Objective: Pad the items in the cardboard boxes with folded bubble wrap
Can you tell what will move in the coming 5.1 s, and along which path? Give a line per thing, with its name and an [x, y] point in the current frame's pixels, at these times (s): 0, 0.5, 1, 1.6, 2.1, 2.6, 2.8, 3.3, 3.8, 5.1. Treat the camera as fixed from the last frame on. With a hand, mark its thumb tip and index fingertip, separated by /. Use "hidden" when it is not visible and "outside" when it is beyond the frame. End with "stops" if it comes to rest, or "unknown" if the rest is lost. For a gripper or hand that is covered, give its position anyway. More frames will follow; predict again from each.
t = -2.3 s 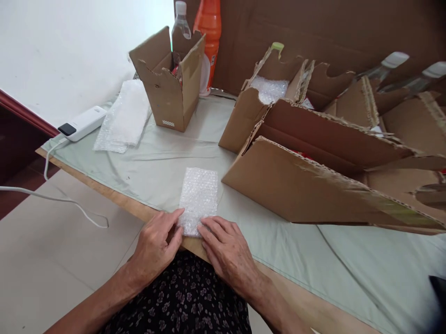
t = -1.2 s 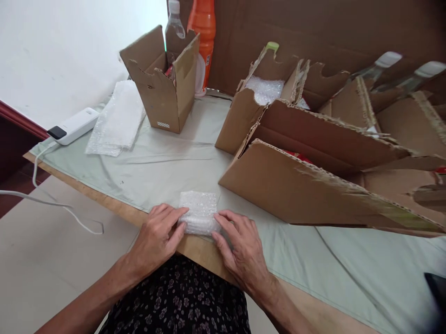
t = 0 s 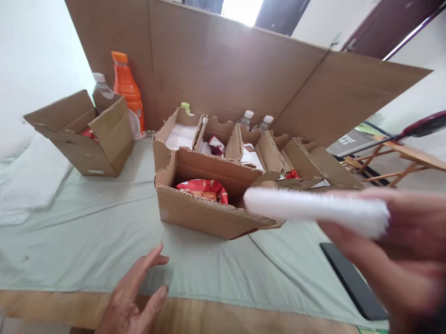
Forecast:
bubble wrap sheet: [315, 208] [232, 196] [236, 199] [236, 199] [236, 199] [236, 199] [236, 199] [236, 199] hidden hidden
cardboard box with black barcode: [209, 199] [209, 199] [209, 199] [223, 264] [180, 245] [82, 220] [80, 204] [106, 174] [131, 140] [124, 139]
cardboard box with white label: [87, 136] [87, 136] [87, 136] [87, 136] [87, 136] [87, 136] [87, 136] [87, 136] [87, 136] [119, 244]
right hand: [302, 216]/[306, 200] [235, 195]/[240, 201] [308, 213]/[306, 205] [260, 301]/[253, 301] [217, 258]/[212, 247] [150, 201]/[152, 178] [149, 186]/[148, 162] [146, 201]/[146, 187] [148, 197]/[144, 195] [191, 218]/[186, 212]

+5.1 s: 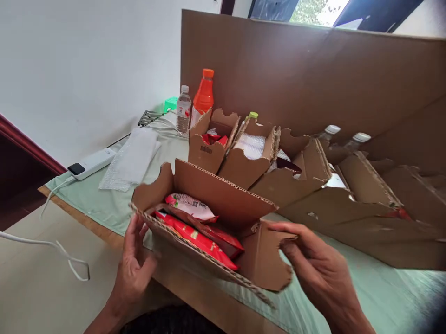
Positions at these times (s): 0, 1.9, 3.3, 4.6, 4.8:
cardboard box with white label: [209, 237] [267, 205] stops
bubble wrap sheet: [135, 156] [172, 237] [249, 285] [256, 286] [262, 288]
left hand: [155, 243]/[139, 215] [204, 250]/[207, 254] [208, 244]/[212, 227] [207, 248]/[202, 246] [206, 251]/[200, 249]

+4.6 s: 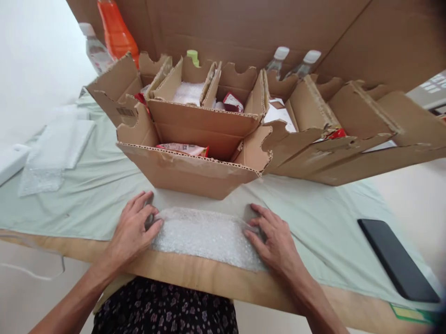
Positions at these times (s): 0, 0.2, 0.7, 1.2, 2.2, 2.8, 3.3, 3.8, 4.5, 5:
bubble wrap sheet: [206, 237] [201, 238] [199, 236] [203, 237] [128, 216] [129, 213] [129, 212] [132, 219] [136, 228] [135, 230]
left hand: [158, 218]/[156, 217] [149, 222]/[144, 221] [145, 225]/[152, 207] [150, 217]/[153, 202] [125, 224]/[132, 207] [118, 252]/[127, 240] [122, 241]/[126, 225] [121, 254]/[127, 241] [120, 252]/[128, 239] [126, 251]/[130, 234]
right hand: [249, 229]/[248, 226] [254, 238]/[254, 239] [247, 232]/[243, 218] [258, 230]/[253, 218] [156, 247]/[150, 240] [161, 245]/[153, 217] [158, 245]/[147, 239] [158, 235]/[149, 234] [158, 236]/[148, 237] [152, 234]/[143, 233]

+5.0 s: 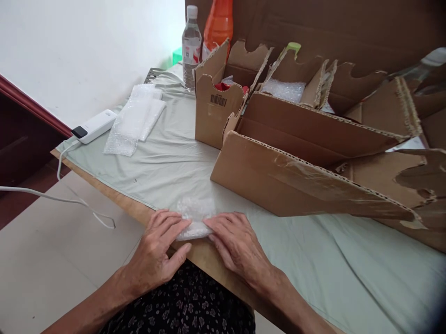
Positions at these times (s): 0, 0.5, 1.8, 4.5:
cardboard box with white label: [303, 164] [303, 164] [303, 164] [162, 113]
bubble wrap sheet: [194, 220] [194, 224] [361, 154] [180, 105]
left hand: [185, 237]/[192, 223] [181, 216]/[186, 203] [249, 169]/[291, 141] [111, 108]/[142, 108]
right hand: [211, 230]/[200, 225] [204, 222]/[209, 213] [351, 160]/[366, 169] [174, 187]/[194, 145]

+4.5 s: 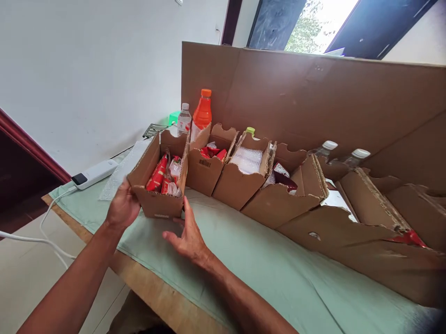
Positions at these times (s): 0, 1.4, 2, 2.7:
cardboard box with white label: [162, 178] [173, 150] stops
left hand: [125, 175]/[145, 169] [172, 181]/[157, 165] [171, 187]/[165, 169] [167, 184]/[159, 184]
right hand: [163, 235]/[183, 195] [178, 226]/[180, 202] [178, 224]/[177, 203] [173, 229]/[174, 207]

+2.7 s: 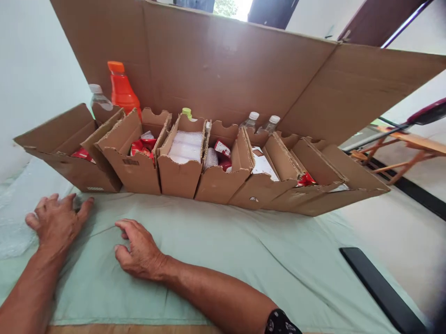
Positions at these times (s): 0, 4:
left hand: [94, 199]/[84, 201] [222, 266]/[227, 254]

